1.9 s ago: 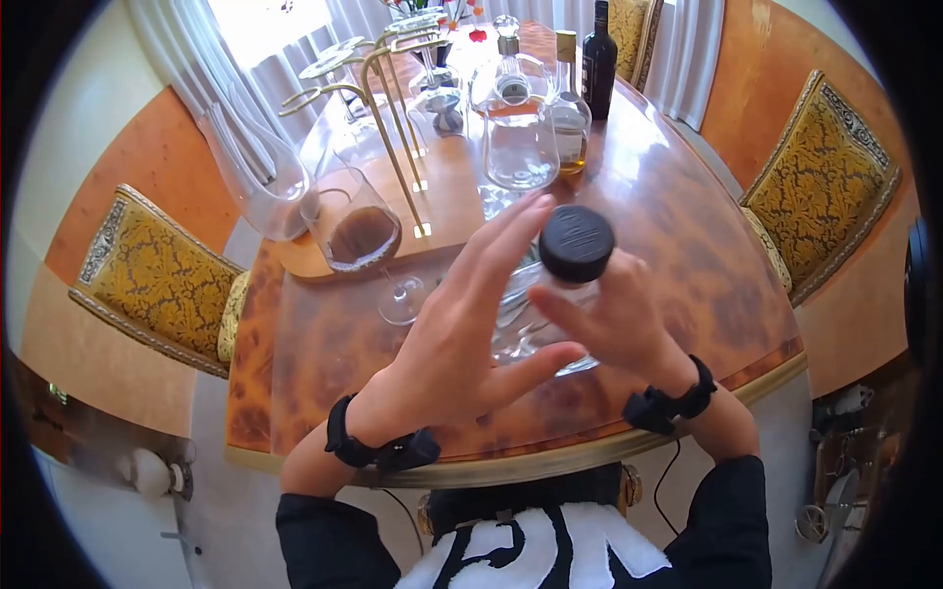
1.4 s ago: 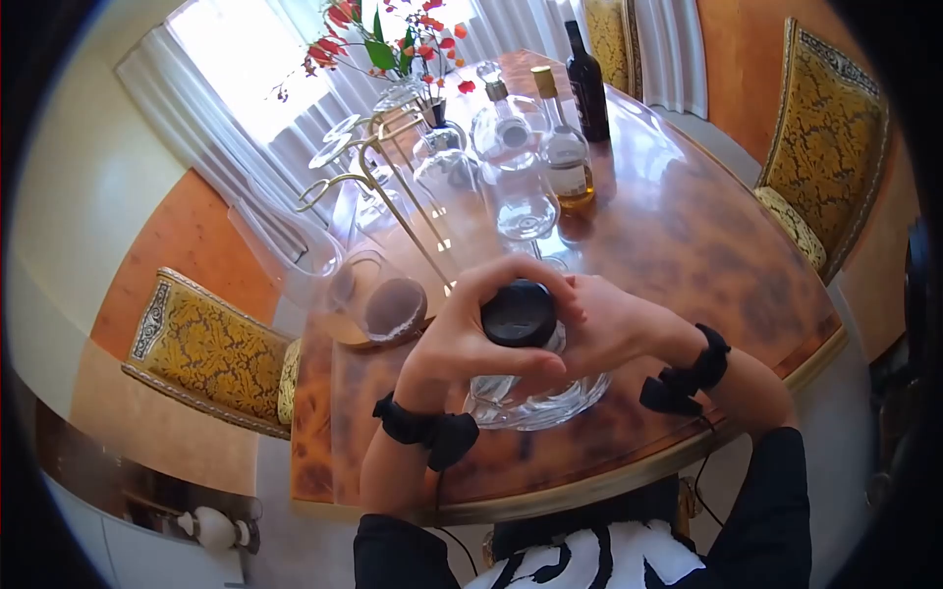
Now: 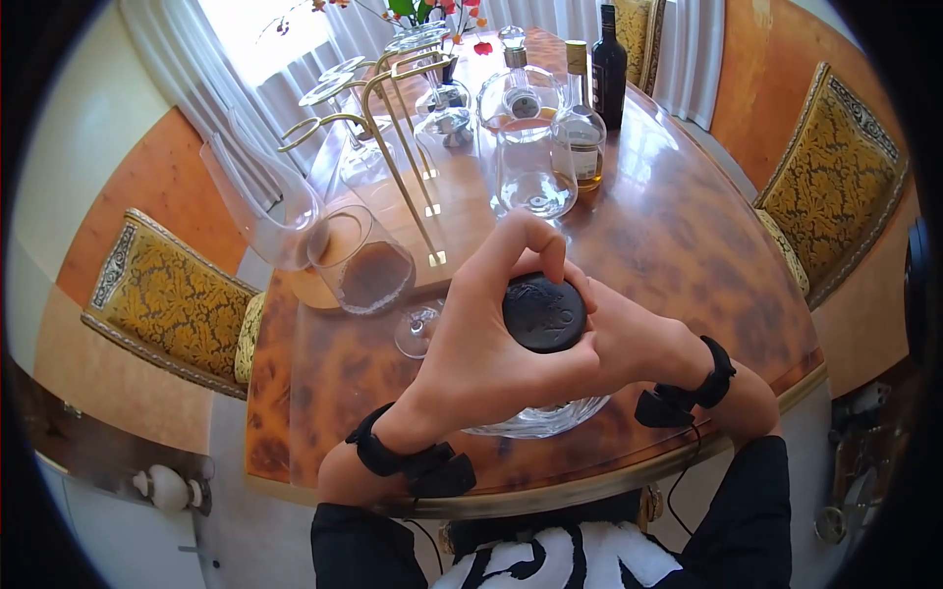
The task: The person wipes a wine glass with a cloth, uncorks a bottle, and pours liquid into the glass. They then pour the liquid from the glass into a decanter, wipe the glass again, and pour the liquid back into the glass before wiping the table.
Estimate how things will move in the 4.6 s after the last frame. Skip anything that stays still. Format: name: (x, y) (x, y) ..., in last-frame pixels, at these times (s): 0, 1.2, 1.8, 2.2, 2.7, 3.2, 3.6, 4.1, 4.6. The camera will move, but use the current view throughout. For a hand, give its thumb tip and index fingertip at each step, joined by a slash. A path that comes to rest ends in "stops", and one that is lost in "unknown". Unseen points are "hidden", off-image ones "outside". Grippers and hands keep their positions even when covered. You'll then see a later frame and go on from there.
clear glass decanter bottle: (538, 405) (530, 390) (534, 400) (539, 411) (537, 406) (535, 405) (539, 411) (544, 396) (537, 386)
black-capped cork stopper: (544, 312) (536, 306) (540, 311) (553, 327) (542, 302) (544, 305) (551, 319) (500, 269) (343, 306)
left hand: (580, 337)/(546, 277) (568, 400)/(593, 246) (578, 383)/(589, 314) (600, 378)/(596, 311) (595, 342)/(594, 301) (602, 349)/(598, 296) (607, 366)/(599, 299) (528, 286)/(563, 258) (183, 360)/(416, 246)
right hand: (533, 391)/(510, 345) (532, 401)/(492, 320) (542, 410)/(502, 345) (550, 406)/(515, 351) (537, 410)/(506, 348) (539, 411)/(510, 357) (549, 404)/(525, 355) (543, 411)/(506, 345) (539, 413)/(511, 359)

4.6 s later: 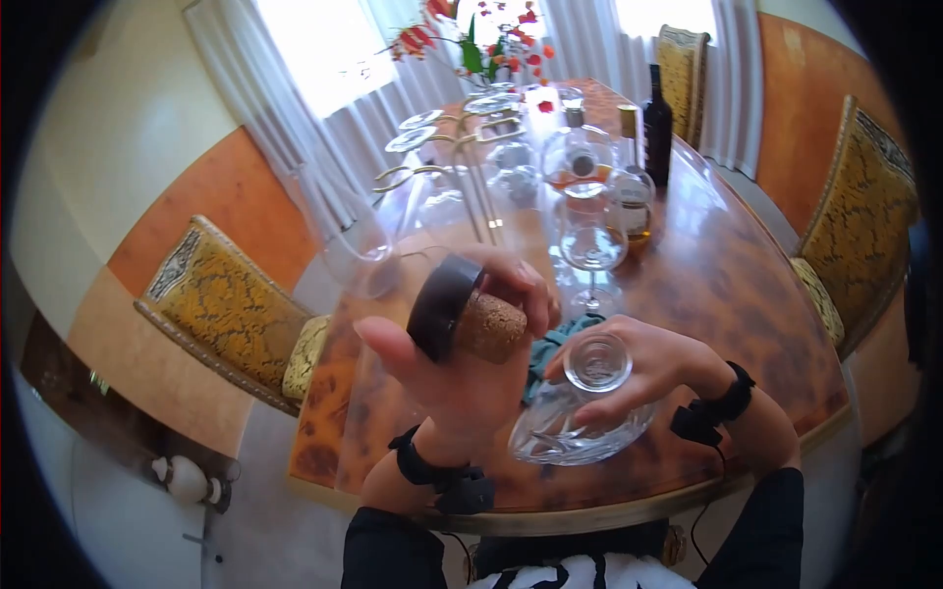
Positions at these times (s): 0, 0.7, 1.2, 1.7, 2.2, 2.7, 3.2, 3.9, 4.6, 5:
black-capped cork stopper: (466, 314) (522, 290) (642, 321) (731, 268) stops
left hand: (330, 337)/(513, 280) (421, 272)/(539, 251) (588, 343)/(614, 273) (263, 402)/(314, 313) (331, 295)/(347, 292) (350, 307)/(367, 303) (351, 307)/(368, 301) (356, 309)/(371, 302) (448, 330)/(440, 296) (440, 332)/(431, 298)
right hand: (584, 426)/(564, 383) (622, 374)/(613, 256) (665, 356)/(671, 290) (733, 258)/(745, 255) (728, 277)/(735, 262) (726, 271)/(737, 267) (733, 262)/(741, 258) (735, 254)/(743, 244) (764, 248)/(757, 252) (762, 245)/(753, 255)

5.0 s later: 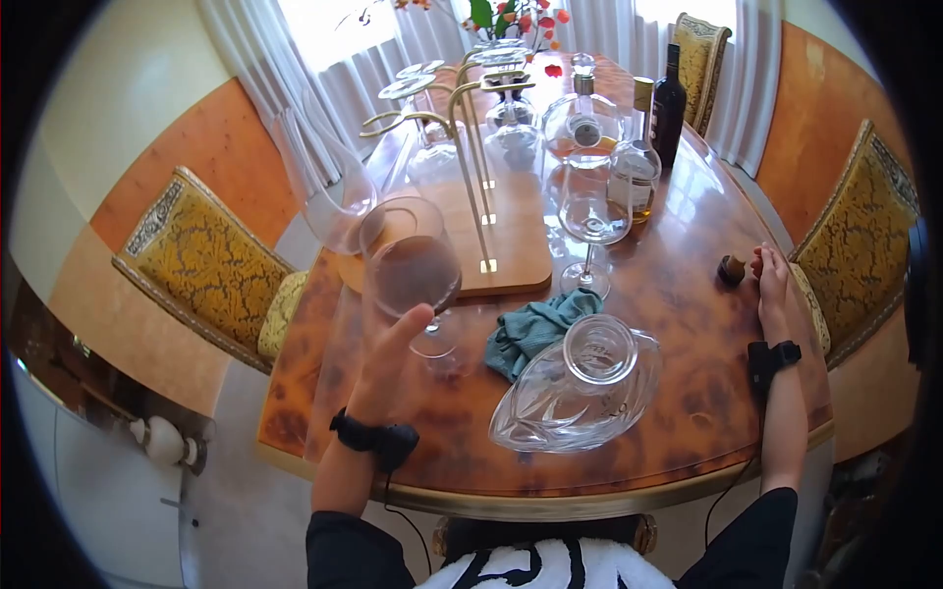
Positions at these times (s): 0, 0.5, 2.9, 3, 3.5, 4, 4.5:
large stemmed wine glass: (413, 271) (465, 311) (494, 312) stops
left hand: (422, 297)/(415, 258) (493, 381)/(420, 255) (511, 384)/(461, 233) stops

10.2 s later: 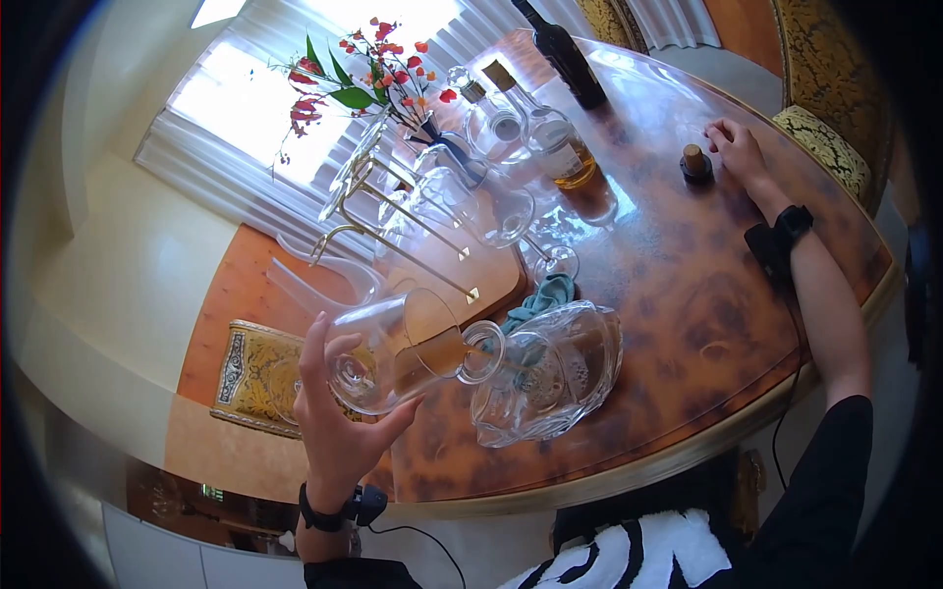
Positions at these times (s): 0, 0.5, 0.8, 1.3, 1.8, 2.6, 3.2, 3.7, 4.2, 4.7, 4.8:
large stemmed wine glass: (390, 350) (386, 348) (387, 346) (387, 343) (390, 342) (397, 337) (405, 332) stops
left hand: (417, 398)/(324, 315) (410, 394)/(316, 310) (411, 395)/(318, 308) (407, 392)/(318, 302) (400, 387)/(319, 300) (395, 365)/(335, 301) (387, 356)/(361, 299) (390, 346)/(381, 298) (388, 347)/(379, 299) (389, 344)/(389, 312) (390, 345)/(385, 307)

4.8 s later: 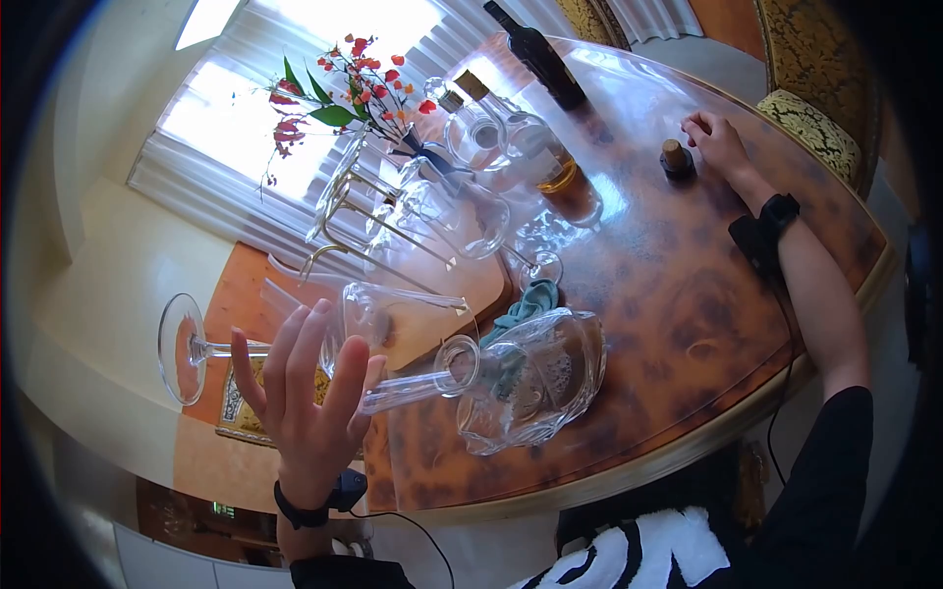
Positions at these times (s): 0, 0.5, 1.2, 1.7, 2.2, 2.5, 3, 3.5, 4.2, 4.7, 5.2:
large stemmed wine glass: (383, 348) (381, 351) (360, 345) (326, 349) (328, 363) (351, 357) (362, 371) (379, 367) (373, 370) hidden hidden
teal cloth: (526, 308) (526, 308) (526, 308) (526, 308) (526, 308) (526, 308) (526, 308) (526, 308) (526, 334) (441, 300) (474, 365)
left hand: (370, 363)/(356, 330) (366, 362)/(355, 343) (362, 367)/(294, 319) (378, 380)/(249, 320) (345, 389)/(310, 343) (362, 376)/(343, 345) (359, 390)/(355, 357) (388, 384)/(369, 357) (384, 390)/(366, 360) unknown
right hand: (682, 120)/(685, 128) (682, 121)/(685, 127) (681, 120)/(685, 127) (681, 121)/(685, 128) (684, 121)/(687, 127) (684, 119)/(688, 125) (693, 102)/(697, 105) (567, 258)/(554, 257) (536, 320)/(532, 311) (396, 346)/(428, 285) (443, 395)/(409, 380)

